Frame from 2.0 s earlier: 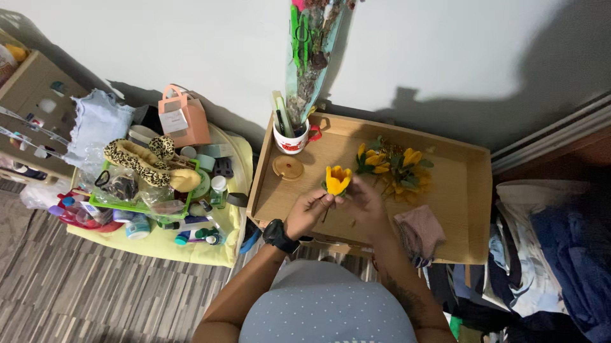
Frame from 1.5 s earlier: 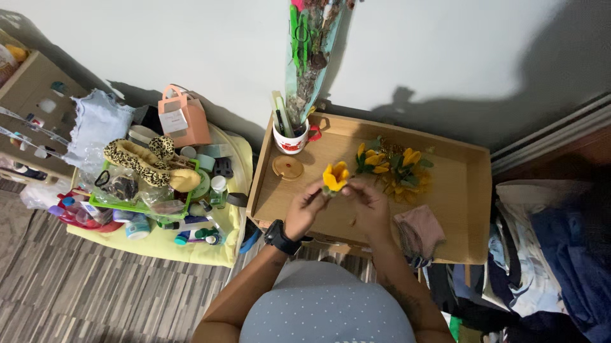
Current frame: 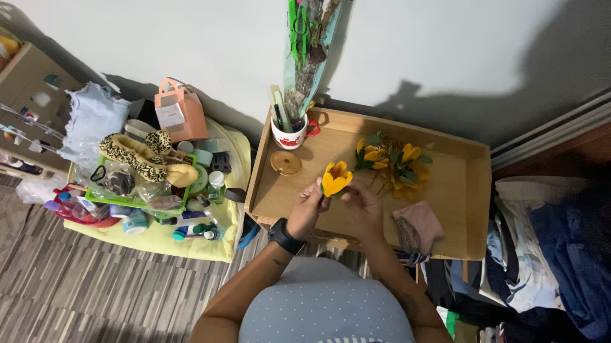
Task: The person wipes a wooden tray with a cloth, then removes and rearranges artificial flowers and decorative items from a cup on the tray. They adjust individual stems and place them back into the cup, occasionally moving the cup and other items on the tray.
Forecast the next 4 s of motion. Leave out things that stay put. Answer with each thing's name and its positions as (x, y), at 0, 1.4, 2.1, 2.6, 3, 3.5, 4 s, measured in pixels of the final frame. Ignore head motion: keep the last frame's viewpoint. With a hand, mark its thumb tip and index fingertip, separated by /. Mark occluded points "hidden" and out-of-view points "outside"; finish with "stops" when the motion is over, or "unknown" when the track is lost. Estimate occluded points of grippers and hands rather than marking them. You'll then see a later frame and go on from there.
yellow artificial flower bud: (335, 181) (336, 172) (321, 174) (334, 180) (343, 183) (342, 185) (348, 186)
left hand: (318, 182)/(325, 199) (319, 183)/(328, 182) (318, 184)/(329, 189) (320, 188)/(322, 179) (325, 193)/(332, 181) (327, 190)/(332, 181) (335, 196)/(338, 185)

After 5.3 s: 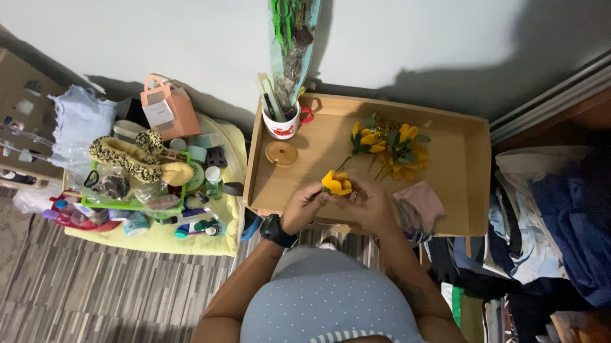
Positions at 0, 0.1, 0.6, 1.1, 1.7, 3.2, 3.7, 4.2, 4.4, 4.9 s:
yellow artificial flower bud: (336, 184) (334, 185) (322, 186) (260, 94) (255, 85) (263, 86) (265, 82) (274, 94) (319, 157) (322, 170)
left hand: (328, 197)/(336, 188) (329, 198)/(336, 187) (321, 195)/(321, 165) (275, 106)/(256, 79) (271, 96)/(254, 78) (272, 99)/(256, 82) (276, 95)/(260, 78) (279, 111)/(267, 95) (310, 165)/(312, 147) (307, 179)/(322, 164)
right hand: (332, 201)/(334, 179) (335, 201)/(335, 175) (326, 194)/(328, 167) (334, 190)/(333, 176) (339, 194)/(335, 184) (334, 198)/(330, 188) (333, 197)/(330, 188) (348, 191)/(349, 184) (359, 181)/(360, 175) (389, 169)/(396, 158)

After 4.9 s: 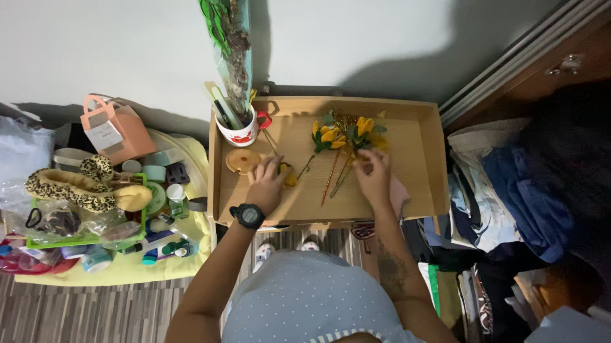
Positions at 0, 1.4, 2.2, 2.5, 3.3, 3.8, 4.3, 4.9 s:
yellow artificial flower bud: (287, 173) (266, 175) (266, 175) (266, 175) (275, 177) (279, 178) (268, 188) (278, 190)
yellow artificial flower bud: (363, 130) (308, 167) (295, 166) (290, 166) (279, 166) (233, 149) (258, 173) (265, 163)
left hand: (277, 185)/(290, 168) (305, 182)/(302, 167) (288, 181)/(293, 175) (289, 184)/(288, 177) (277, 182)/(279, 173) (239, 175)/(235, 162) (261, 193)/(252, 178) (269, 184)/(267, 173)
right hand: (356, 164)/(361, 153) (307, 185)/(309, 175) (301, 178)/(310, 164) (296, 178)/(304, 166) (294, 175)/(300, 149) (284, 188)/(285, 168) (281, 203)/(278, 179) (347, 169)/(348, 162)

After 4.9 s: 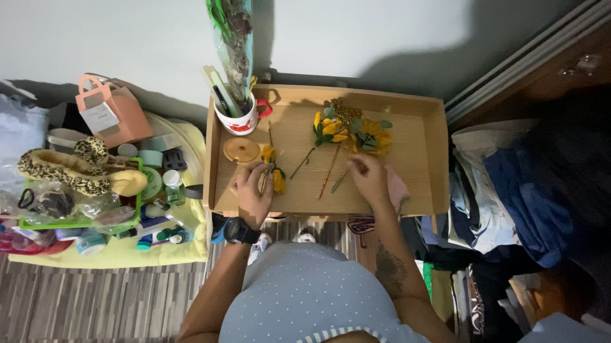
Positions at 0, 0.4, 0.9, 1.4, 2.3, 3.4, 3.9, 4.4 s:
large artificial sunflower: (329, 129) (329, 129) (304, 137) (288, 139) (277, 163) (264, 161) (261, 160) (250, 159)
tiny orange sunflower: hidden hidden hidden hidden (285, 151) (312, 157) (303, 132) outside
left hand: (270, 178)/(269, 166) (259, 175)/(260, 168) (275, 171)/(276, 163) (281, 167)/(281, 158) (267, 176)/(265, 164) (256, 179)/(256, 168) (252, 178)/(252, 166) (243, 181)/(241, 167)
right hand: (350, 165)/(352, 158) (306, 173)/(310, 151) (298, 187)/(299, 158) (292, 210)/(286, 185) (288, 192)/(284, 182) (312, 159)/(313, 157) (309, 139)/(310, 136) outside

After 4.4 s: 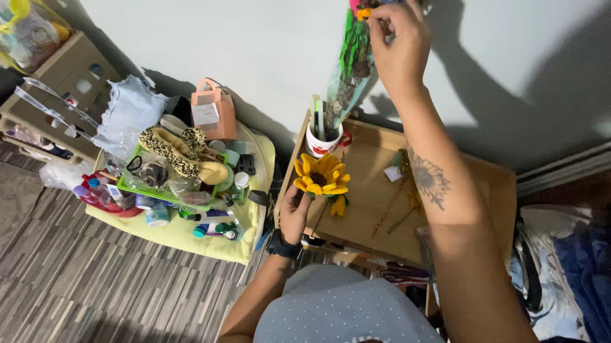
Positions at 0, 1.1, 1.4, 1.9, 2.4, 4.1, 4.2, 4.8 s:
tiny orange sunflower: (364, 13) (372, 16) (366, 10) (366, 9) (369, 9) (375, 20) (374, 17) (372, 29)
right hand: (374, 19)/(377, 18) (385, 21)/(385, 20) (380, 16)/(382, 11) (380, 25)/(369, 4) (371, 12)/(377, 6) (388, 17)/(384, 5) (386, 20)/(382, 8) (379, 18)/(382, 17)

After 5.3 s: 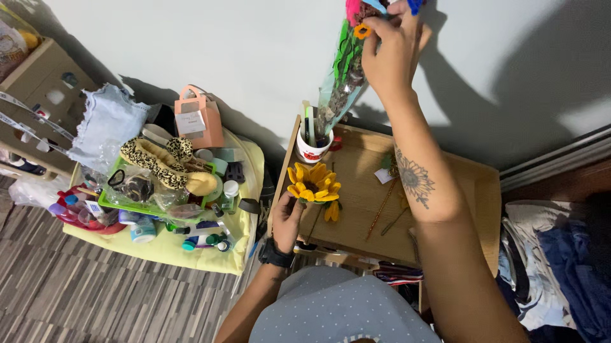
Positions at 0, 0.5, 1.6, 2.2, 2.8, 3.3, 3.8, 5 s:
large artificial sunflower: (313, 184) (313, 183) (312, 182) (312, 182) (312, 181) (311, 181) (312, 181) (331, 169)
tiny orange sunflower: (362, 30) (357, 31) (354, 30) (357, 33) (347, 36) stops
left hand: (301, 200)/(304, 193) (302, 199)/(304, 192) (301, 198)/(303, 194) (301, 198)/(303, 194) (301, 197)/(303, 192) (299, 197)/(302, 192) (301, 197)/(304, 192) (320, 189)/(323, 180)
right hand: (374, 38)/(365, 22) (370, 45)/(362, 25) (367, 24)/(372, 27) (369, 25)/(375, 27) (371, 47)/(358, 40) (368, 52)/(359, 33) (366, 48)/(403, 30) (362, 188)/(362, 171)

